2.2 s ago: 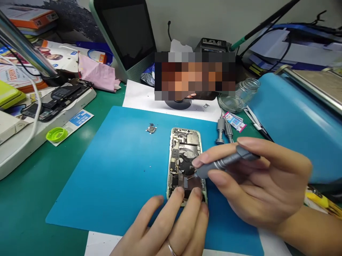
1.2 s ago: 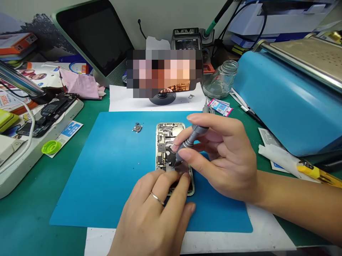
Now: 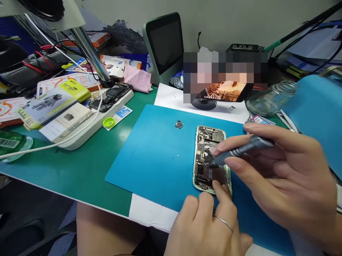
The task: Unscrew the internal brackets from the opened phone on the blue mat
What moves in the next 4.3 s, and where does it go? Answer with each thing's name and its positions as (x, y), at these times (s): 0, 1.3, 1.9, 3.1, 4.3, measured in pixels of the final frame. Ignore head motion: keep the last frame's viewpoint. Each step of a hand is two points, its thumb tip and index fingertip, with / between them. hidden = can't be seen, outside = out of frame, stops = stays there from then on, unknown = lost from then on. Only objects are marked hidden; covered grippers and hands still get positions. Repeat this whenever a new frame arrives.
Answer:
opened white phone: (212, 161) (211, 166) (217, 163) (217, 156) (216, 156)
gray precision screwdriver: (238, 151) (212, 138) (277, 128) (272, 119) (271, 121)
left hand: (245, 216)/(225, 186) (238, 220)/(229, 197) (231, 145)/(223, 136) (220, 140)/(219, 143) (218, 141)/(220, 147)
right hand: (223, 156)/(236, 123) (201, 143)/(215, 122) (251, 134)/(302, 108) (258, 123)/(295, 100) (255, 123)/(289, 102)

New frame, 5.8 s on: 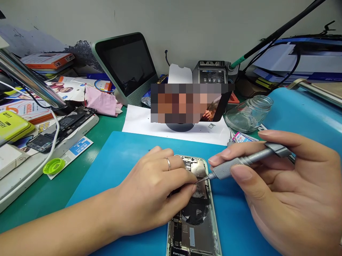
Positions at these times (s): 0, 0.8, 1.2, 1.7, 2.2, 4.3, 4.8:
gray precision screwdriver: (246, 160) (250, 159) (248, 160) (247, 160) (247, 159) (240, 159) (237, 159)
right hand: (230, 160)/(264, 134) (231, 159)/(265, 137) (232, 161)/(264, 138) (231, 161)/(266, 137) (230, 159)/(264, 135) (222, 159)/(249, 127) (224, 158)/(246, 123)

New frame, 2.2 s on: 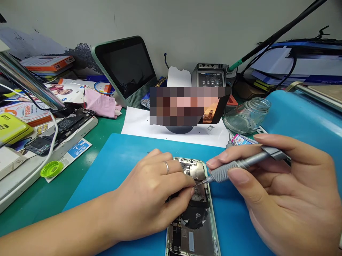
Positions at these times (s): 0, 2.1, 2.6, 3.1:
gray precision screwdriver: (244, 163) (238, 162) (235, 163) (241, 165)
right hand: (228, 162)/(261, 139) (221, 162)/(247, 130) (222, 161)/(244, 127) (225, 165)/(257, 143)

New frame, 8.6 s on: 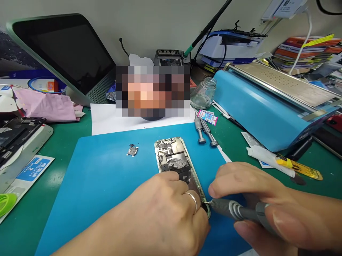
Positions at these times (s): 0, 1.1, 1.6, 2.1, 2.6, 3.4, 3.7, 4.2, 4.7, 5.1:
opened white phone: (180, 172) (179, 171) (178, 171) (180, 173) (179, 171) (175, 154) (175, 150) (174, 147) (174, 146) (176, 148)
gray precision screwdriver: hidden (240, 213) (240, 214) (239, 211) (235, 208) (223, 176) (221, 168) (215, 156) (220, 150) (227, 154)
left hand: (204, 214)/(190, 224) (205, 214)/(189, 228) (206, 212)/(188, 228) (206, 213)/(191, 227) (205, 213)/(191, 228) (198, 185)/(183, 196) (193, 180)/(185, 189) (193, 172)/(182, 187) (197, 175)/(183, 175) (195, 174)/(179, 163)

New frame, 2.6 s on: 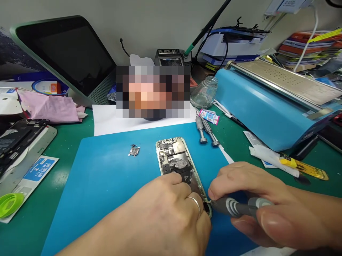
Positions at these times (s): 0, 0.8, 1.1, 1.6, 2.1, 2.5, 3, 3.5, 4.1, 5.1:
opened white phone: (181, 171) (176, 154) (176, 151) (175, 147) (176, 146) (177, 148) stops
gray precision screwdriver: (237, 208) (225, 176) (222, 169) (216, 157) (221, 151) (228, 155) (199, 145) (196, 140) (194, 142) (197, 155)
left hand: (207, 213)/(193, 228) (199, 185)/(185, 196) (195, 180)/(186, 189) (194, 172)/(183, 187) (198, 175)/(184, 175) (196, 174)/(180, 163) (192, 189)/(182, 206) (196, 199)/(196, 180) (192, 193)/(188, 179) (195, 192)/(186, 175)
right hand: (222, 213)/(215, 202) (216, 181)/(209, 174) (216, 177)/(245, 156) (212, 166)/(230, 142) (215, 160)/(238, 134) (223, 165)/(260, 133) (198, 156)/(214, 119) (194, 152)/(204, 112) (192, 155)/(197, 119) (199, 163)/(200, 134)

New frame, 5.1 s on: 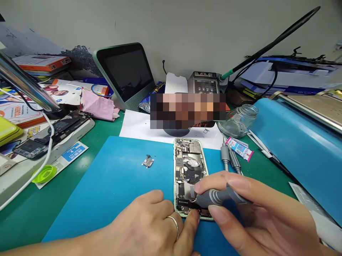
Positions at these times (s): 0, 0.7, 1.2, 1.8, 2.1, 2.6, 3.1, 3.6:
left hand: (206, 246)/(197, 214) (203, 249)/(197, 213) (203, 251)/(199, 213) (204, 250)/(198, 214) (202, 249)/(198, 215) (197, 249)/(197, 212) (198, 251)/(198, 210) (198, 252)/(198, 213)
right hand: (218, 206)/(230, 177) (217, 203)/(236, 177) (215, 200)/(236, 176) (216, 195)/(231, 167) (218, 197)/(232, 169) (214, 199)/(236, 178) (212, 201)/(229, 178) (212, 205)/(231, 190)

